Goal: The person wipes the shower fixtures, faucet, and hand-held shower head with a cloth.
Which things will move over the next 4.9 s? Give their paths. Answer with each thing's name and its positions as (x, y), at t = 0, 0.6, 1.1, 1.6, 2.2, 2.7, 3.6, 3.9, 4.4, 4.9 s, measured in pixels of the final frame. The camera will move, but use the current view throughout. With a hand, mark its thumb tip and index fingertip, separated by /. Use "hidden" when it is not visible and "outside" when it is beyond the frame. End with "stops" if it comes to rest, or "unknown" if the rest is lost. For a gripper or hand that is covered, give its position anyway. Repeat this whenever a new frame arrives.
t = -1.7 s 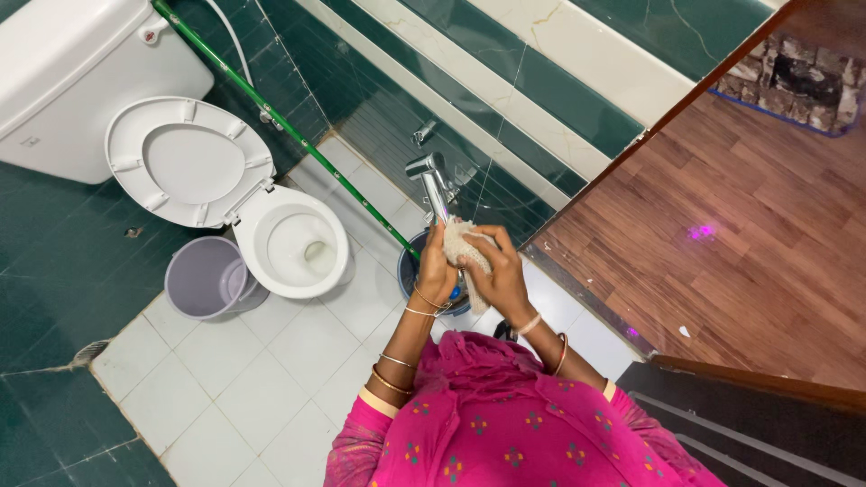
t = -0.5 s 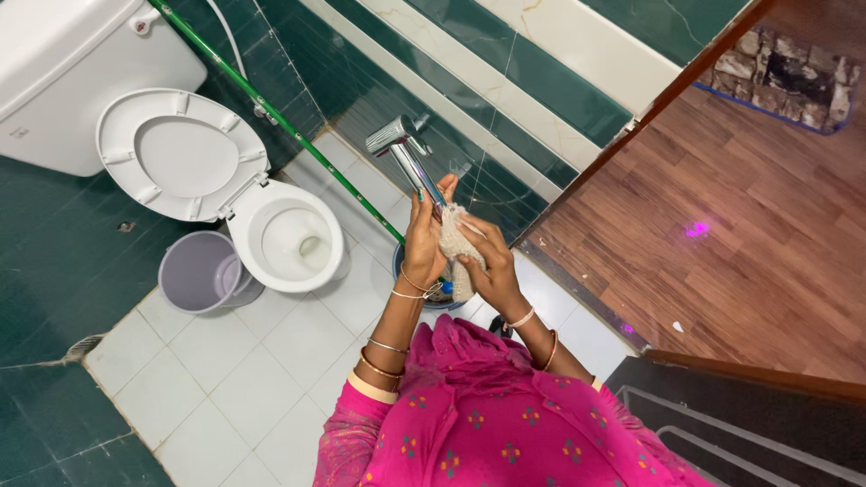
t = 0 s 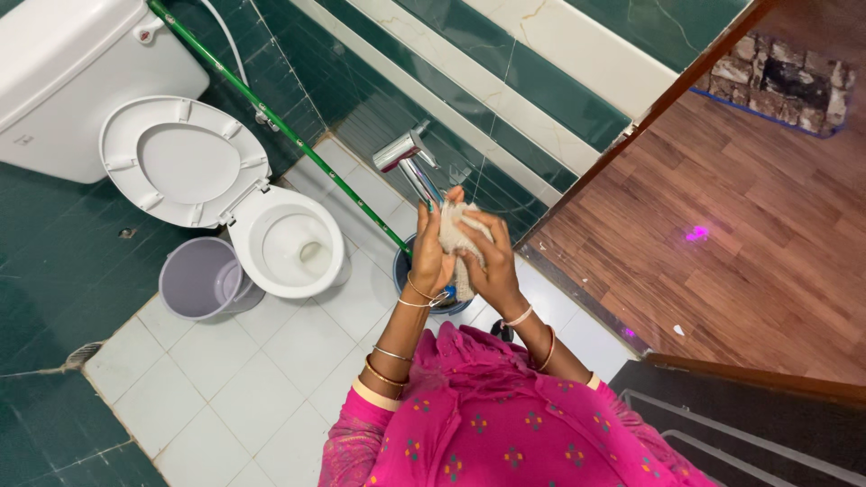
chrome hand-held spray head: (417, 176) (480, 193) (482, 192) (480, 204) (486, 219) (489, 232) (465, 211) (469, 215) (443, 206) (428, 187)
beige knitted cloth: (463, 239) (482, 214) (495, 216) (526, 228) (510, 219) (520, 246) (524, 224) (488, 191) (463, 205) (490, 223)
left hand: (433, 207)/(440, 187) (478, 230)/(459, 214) (478, 235)/(465, 224) (475, 240)/(465, 228) (480, 245)/(469, 241) (479, 255)/(471, 245) (465, 238)/(462, 240) (462, 237)/(478, 241) (438, 230)/(459, 236) (440, 207)/(449, 198)
right hand: (461, 250)/(458, 223) (478, 224)/(480, 199) (495, 213)/(500, 194) (531, 212)/(531, 194) (520, 170)/(518, 178) (504, 190)/(513, 191) (560, 179)/(540, 181) (492, 189)/(496, 162) (466, 225)/(472, 189) (511, 216)/(514, 193)

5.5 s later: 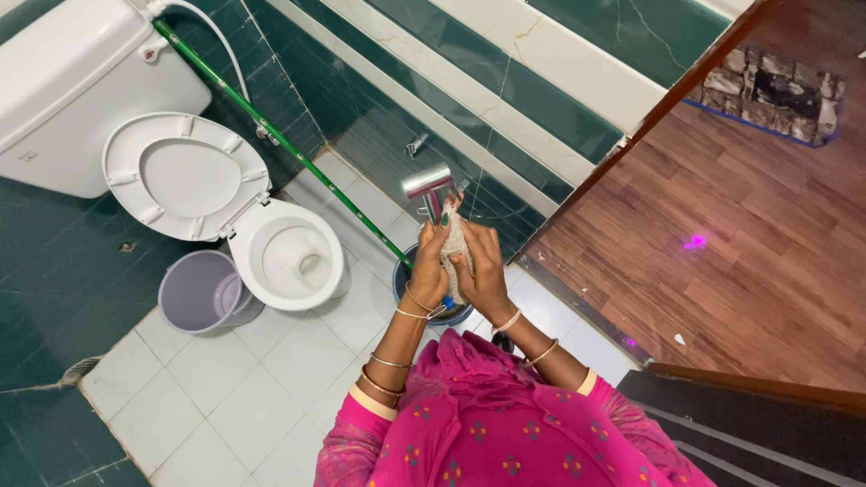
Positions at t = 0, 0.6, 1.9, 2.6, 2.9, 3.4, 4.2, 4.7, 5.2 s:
chrome hand-held spray head: (433, 198) (462, 204) (419, 206) (417, 203) (389, 189) (403, 167) (458, 181) (485, 203) (486, 219)
beige knitted cloth: (456, 250) (478, 250) (459, 284) (457, 266) (457, 292) (463, 278) (492, 276) (504, 214) (496, 240)
left hand: (444, 221)/(453, 201) (482, 223)/(471, 199) (434, 179)/(437, 157) (448, 208)/(454, 202) (418, 189)/(426, 191) (447, 206)/(449, 199) (439, 216)/(464, 221) (487, 248)/(478, 238) (489, 258)/(481, 249)
right hand: (450, 253)/(459, 219) (458, 243)/(469, 219) (445, 288)/(448, 276) (441, 265)/(446, 243) (443, 291)/(447, 276) (452, 272)/(458, 264) (512, 259)/(504, 240) (520, 202)/(512, 184) (500, 212)/(489, 210)

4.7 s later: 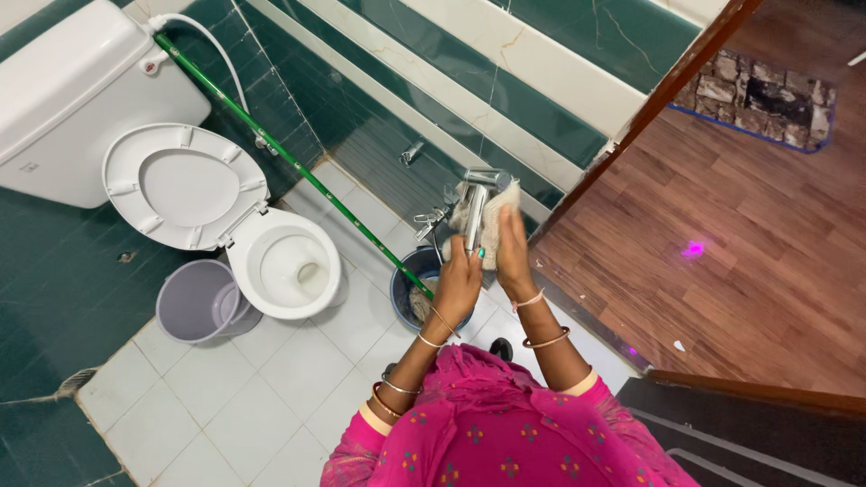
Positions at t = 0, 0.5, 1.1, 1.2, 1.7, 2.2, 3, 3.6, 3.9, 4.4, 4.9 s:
chrome hand-held spray head: (476, 210) (478, 225) (502, 237) (500, 241) (502, 247) (498, 249) (490, 251) (488, 259) (490, 250) (488, 247) (490, 259)
beige knitted cloth: (495, 221) (488, 246) (542, 192) (548, 201) (526, 242) (520, 245) (512, 232) (506, 235) (502, 243) (512, 251) (521, 231)
left hand: (479, 254)/(470, 243) (481, 264)/(473, 255) (490, 265)/(481, 253) (495, 265)/(485, 254) (492, 273)/(484, 262) (494, 275)/(482, 270) (492, 275)/(478, 269) (486, 279)/(475, 271) (484, 279)/(475, 269) (481, 278)/(478, 265) (485, 279)/(473, 271)
right hand: (510, 208)/(503, 191) (491, 218)/(481, 216) (552, 207)/(563, 178) (496, 214)/(514, 182) (529, 198)/(525, 216) (513, 203)/(511, 216) (506, 228)/(518, 210) (497, 238)/(504, 210) (518, 218)/(514, 207) (540, 222)/(521, 218) (533, 219)/(533, 205)

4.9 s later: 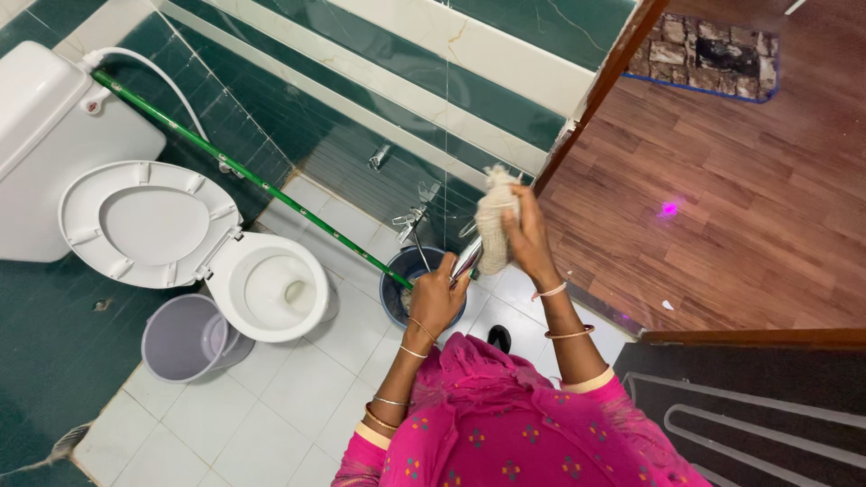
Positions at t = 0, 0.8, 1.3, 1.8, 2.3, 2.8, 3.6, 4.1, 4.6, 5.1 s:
chrome hand-held spray head: (470, 252) (485, 272) (490, 276) (486, 280) (489, 280) (489, 277) (500, 279) (523, 273) (483, 238) (474, 238)
beige knitted cloth: (495, 219) (506, 252) (509, 257) (499, 250) (505, 257) (508, 259) (523, 265) (542, 278) (488, 275) (485, 270)
left hand: (467, 272)/(455, 266) (483, 289)/(473, 277) (493, 290)/(482, 277) (492, 291)/(483, 279) (493, 291)/(485, 276) (490, 293)/(482, 277) (494, 298)/(483, 284) (504, 296)/(500, 284) (477, 272)/(464, 263) (468, 269)/(459, 264)
right hand: (504, 206)/(503, 191) (488, 247)/(499, 235) (498, 264)/(503, 240) (491, 272)/(501, 250) (494, 266)/(505, 246) (490, 252)/(503, 240) (516, 230)/(503, 241) (561, 240)/(538, 229) (496, 257)/(485, 248) (492, 244)/(479, 237)

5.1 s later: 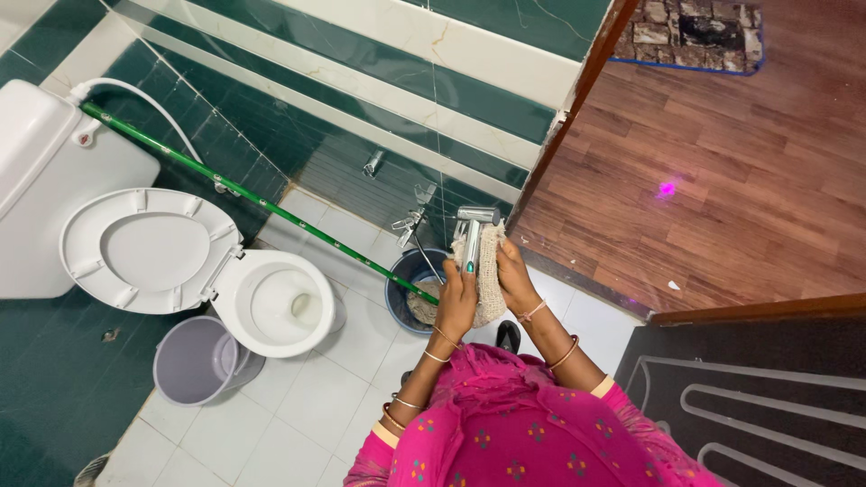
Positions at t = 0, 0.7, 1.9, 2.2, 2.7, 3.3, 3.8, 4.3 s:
chrome hand-held spray head: (474, 237) (487, 258) (472, 264) (484, 254) (472, 223) (467, 238) (476, 235) (461, 220)
beige knitted cloth: (487, 268) (513, 244) (487, 244) (514, 250) (482, 263) (478, 208) (512, 250) (467, 262)
left hand: (470, 268)/(461, 264) (483, 279)/(472, 275) (474, 276)/(460, 273) (473, 277)/(463, 274) (464, 258)/(456, 250) (466, 256)/(465, 262) (468, 268)/(466, 274) (455, 256)/(457, 245)
right hand: (492, 241)/(479, 235) (506, 221)/(502, 219) (478, 235)/(480, 214) (489, 202)/(480, 222) (493, 225)/(483, 219) (491, 204)/(500, 180) (511, 184)/(490, 199) (472, 238)/(474, 220)

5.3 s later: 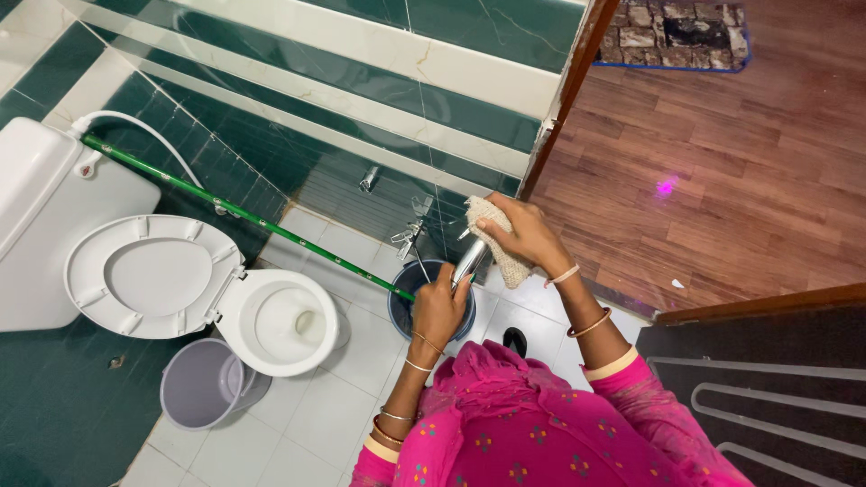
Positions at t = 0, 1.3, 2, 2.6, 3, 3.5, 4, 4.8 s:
chrome hand-held spray head: (471, 256) (455, 232) (452, 245) (447, 245) (425, 241) (440, 235) (461, 233) (464, 249)
beige knitted cloth: (495, 238) (472, 271) (478, 288) (468, 286) (467, 305) (472, 321) (517, 243) (472, 227)
left hand: (468, 278)/(454, 277) (461, 264)/(454, 252) (459, 246)/(439, 228) (469, 240)/(447, 229) (427, 223)/(407, 200) (439, 263)/(452, 223) (464, 258)/(452, 239) (469, 269)/(455, 243)
right hand: (488, 217)/(488, 208) (467, 243)/(462, 229) (464, 263)/(453, 246) (445, 288)/(446, 263) (448, 306)/(447, 293) (456, 317)/(452, 301) (576, 210)/(529, 196) (463, 206)/(474, 186)

